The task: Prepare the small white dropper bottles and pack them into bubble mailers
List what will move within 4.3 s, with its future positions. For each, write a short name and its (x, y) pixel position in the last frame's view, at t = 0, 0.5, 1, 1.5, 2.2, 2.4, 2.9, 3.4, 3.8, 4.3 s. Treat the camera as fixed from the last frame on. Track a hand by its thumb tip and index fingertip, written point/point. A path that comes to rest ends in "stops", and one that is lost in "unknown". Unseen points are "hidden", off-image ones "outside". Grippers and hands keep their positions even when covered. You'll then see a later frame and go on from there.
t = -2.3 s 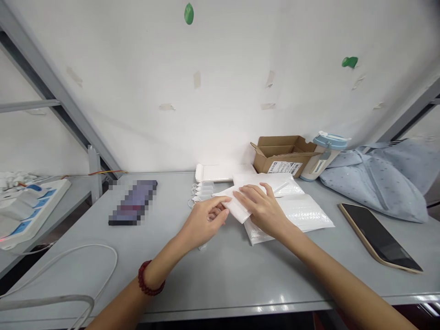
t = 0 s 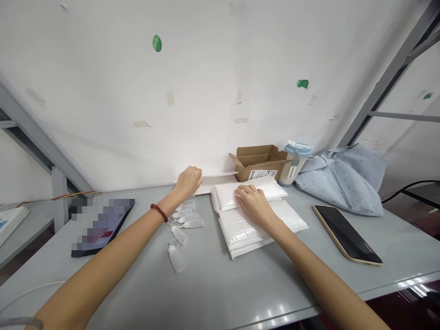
white bubble mailer: (215, 180) (202, 185) (202, 196) (206, 195) (226, 217) (226, 218) (235, 212) (236, 212) (230, 217) (232, 220)
small white dropper bottle: (179, 235) (179, 235) (179, 235) (179, 235) (179, 235) (179, 235) (179, 235) (175, 232) (195, 217) hidden
left hand: (198, 177)/(200, 180) (189, 190)/(194, 194) (197, 215)/(202, 218) (179, 199)/(184, 198) (203, 220)/(200, 226) (199, 217)/(193, 227) (168, 233)/(175, 230) (161, 232)/(164, 236) (185, 221)/(190, 224) (188, 225)/(199, 220)
right hand: (238, 196)/(236, 198) (234, 198)/(228, 186) (234, 202)/(217, 197) (237, 200)/(221, 193) (222, 235)/(208, 207) (222, 230)/(208, 210) (225, 217)/(218, 201) (225, 218)/(217, 202) (223, 222)/(211, 208) (223, 224)/(209, 213)

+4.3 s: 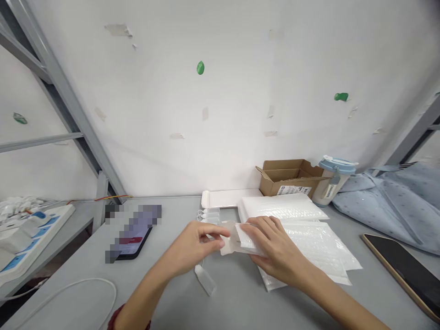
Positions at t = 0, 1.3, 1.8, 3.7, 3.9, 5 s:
white bubble mailer: (278, 245) (279, 237) (275, 247) (277, 252) (267, 250) (257, 235)
small white dropper bottle: (205, 280) (220, 249) (224, 250) hidden hidden hidden
left hand: (221, 242)/(231, 238) (208, 255)/(205, 265) (214, 252)/(210, 265) unknown
right hand: (255, 245)/(241, 231) (257, 245)/(241, 233) (253, 255)/(237, 243) (251, 260)/(232, 242) (256, 252)/(232, 236) (253, 243)/(234, 233)

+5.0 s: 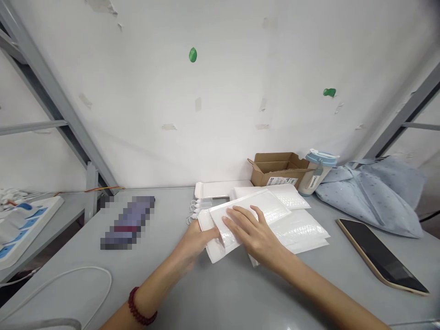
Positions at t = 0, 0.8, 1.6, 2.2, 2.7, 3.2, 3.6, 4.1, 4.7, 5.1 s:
white bubble mailer: (245, 220) (263, 207) (269, 195) stops
white bubble mailer: (219, 189) (219, 189) (219, 189) (219, 189) (219, 189) (219, 189) (219, 189) (219, 189) (220, 187) (213, 178)
left hand: (227, 227)/(228, 216) (223, 226)/(233, 216) (245, 195)/(241, 201) (215, 194)/(214, 194) (218, 196)/(217, 198) (223, 195)/(218, 197) (219, 193)/(220, 197) (218, 192)/(220, 197) (211, 185)/(213, 186) (200, 178)/(202, 179)
right hand: (242, 227)/(225, 219) (246, 218)/(237, 217) (267, 197)/(262, 196) (264, 199)/(259, 195) (262, 206)/(259, 195) (259, 209)/(258, 195) stops

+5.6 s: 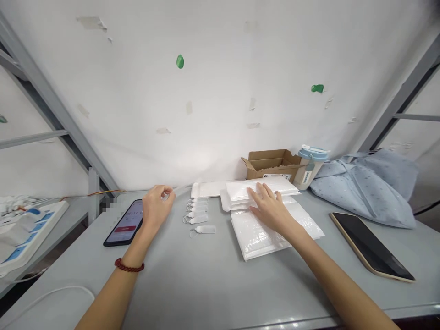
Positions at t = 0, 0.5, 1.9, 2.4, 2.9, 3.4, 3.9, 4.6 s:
white bubble mailer: (196, 186) (216, 194) (250, 216) (251, 212) (254, 211) (254, 204) (249, 217) (242, 217)
small white dropper bottle: (206, 229) (206, 229) hidden hidden hidden (206, 229) (198, 213) (211, 216)
left hand: (171, 193)/(174, 194) (204, 210)/(211, 213) (226, 227)/(223, 230) (224, 228)/(218, 231) (216, 210)/(210, 228) (205, 232)/(211, 228) (201, 215)/(204, 211) (209, 221)/(209, 220)
right hand: (254, 205)/(249, 190) (251, 199)/(244, 180) (240, 237)/(224, 206) (242, 235)/(227, 210) (246, 228)/(233, 205) (248, 210)/(242, 195) (241, 218)/(234, 204) (238, 219)/(232, 206)

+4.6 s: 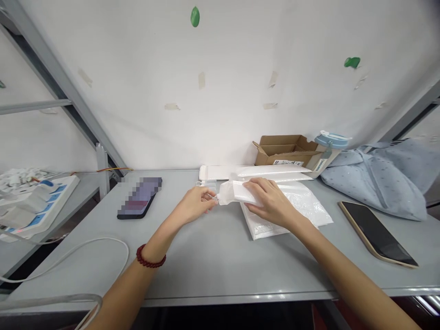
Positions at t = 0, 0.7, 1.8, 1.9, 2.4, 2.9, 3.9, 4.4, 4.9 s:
white bubble mailer: (267, 195) (271, 191) (270, 193) (270, 193) (270, 194) (268, 195) (263, 200) (263, 207) (261, 196)
small white dropper bottle: (207, 183) (207, 183) (207, 183) (207, 183) (209, 182) (225, 190) hidden hidden hidden
left hand: (220, 201)/(219, 200) (188, 179)/(190, 179) (190, 183)/(195, 176) (190, 181)/(195, 175) (199, 177)/(199, 175) (220, 189)/(217, 190) (228, 196)/(229, 195) (234, 204)/(227, 209) (225, 191)/(226, 192)
right hand: (249, 201)/(243, 188) (252, 196)/(248, 183) (252, 198)/(247, 186) (252, 198)/(247, 186) (251, 198)/(247, 187) (248, 200)/(245, 189) (247, 207)/(241, 193) (244, 214)/(235, 201) (253, 200)/(235, 191)

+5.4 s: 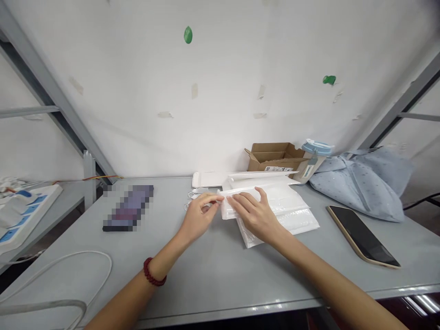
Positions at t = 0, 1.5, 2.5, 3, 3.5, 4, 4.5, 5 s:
white bubble mailer: (261, 201) (283, 210) (290, 201) stops
white bubble mailer: (210, 179) (210, 179) (219, 177) (212, 165) (193, 175) (232, 188) (234, 193) (257, 211)
left hand: (220, 204)/(227, 200) (229, 209)/(231, 202) (210, 182)/(212, 185) (205, 170)/(206, 174) (170, 178)/(172, 180) (216, 203)/(221, 205) (203, 190)/(206, 191) (224, 207)/(225, 208)
right hand: (242, 205)/(228, 201) (244, 198)/(245, 204) (241, 214)/(239, 205) (240, 211)/(240, 203) (240, 208)/(239, 202) (250, 198)/(238, 191) (250, 201)/(244, 203) (235, 228)/(226, 197)

